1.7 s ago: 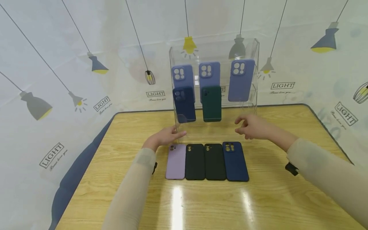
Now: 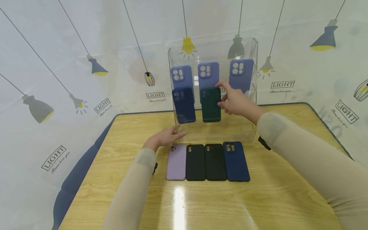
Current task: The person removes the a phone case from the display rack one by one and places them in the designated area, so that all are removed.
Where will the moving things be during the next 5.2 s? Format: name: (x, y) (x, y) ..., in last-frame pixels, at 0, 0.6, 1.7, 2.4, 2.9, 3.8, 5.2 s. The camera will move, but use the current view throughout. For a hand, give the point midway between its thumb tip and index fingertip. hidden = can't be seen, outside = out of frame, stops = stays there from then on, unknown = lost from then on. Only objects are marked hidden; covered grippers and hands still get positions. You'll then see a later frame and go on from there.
dark green phone case: (210, 104) (211, 105) (211, 105) (211, 105) (211, 105) (211, 103) (258, 156)
right hand: (215, 96) (216, 97) (215, 98) (216, 98) (216, 98) (217, 97) (259, 142)

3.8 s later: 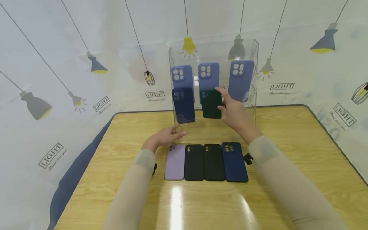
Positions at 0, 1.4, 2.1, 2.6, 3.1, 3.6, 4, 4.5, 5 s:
dark green phone case: (211, 103) (253, 155) (253, 162) stops
right hand: (217, 97) (257, 143) (257, 149) (257, 151) (257, 152) (253, 146) (242, 127) (219, 102) (194, 92)

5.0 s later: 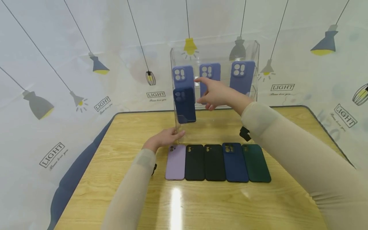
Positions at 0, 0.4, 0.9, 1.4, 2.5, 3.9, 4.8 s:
navy blue phone case: (185, 105) (185, 105) (185, 106) (185, 106) (185, 107) (225, 104) (269, 127)
right hand: (195, 92) (186, 93) (188, 97) (190, 100) (190, 102) (229, 92) (276, 114)

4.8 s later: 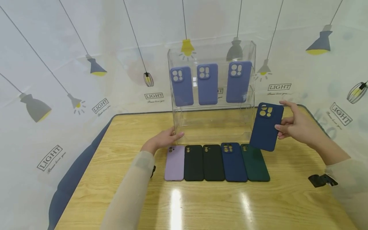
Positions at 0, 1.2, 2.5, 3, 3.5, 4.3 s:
navy blue phone case: (266, 127) (282, 149) (278, 161) stops
right hand: (273, 113) (279, 132) (277, 147) (279, 149) (278, 147) (264, 135)

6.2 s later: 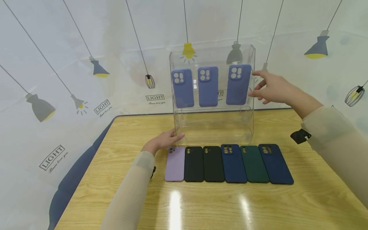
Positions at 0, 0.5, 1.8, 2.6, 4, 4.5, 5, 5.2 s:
periwinkle phone case: (239, 84) (239, 84) (239, 86) (241, 75) (279, 87) (285, 105) (292, 121) (293, 128)
right hand: (247, 84) (242, 73) (242, 75) (247, 62) (286, 72) (290, 89) (296, 105) (296, 110)

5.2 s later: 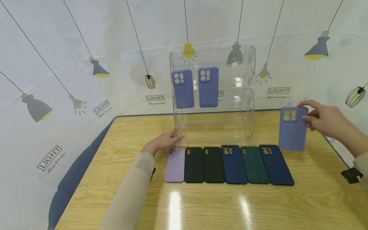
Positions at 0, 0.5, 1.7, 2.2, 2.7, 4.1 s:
periwinkle phone case: (293, 128) (296, 142) (299, 159) (299, 163) hidden (295, 162)
right hand: (296, 111) (293, 123) (292, 139) (292, 144) unknown

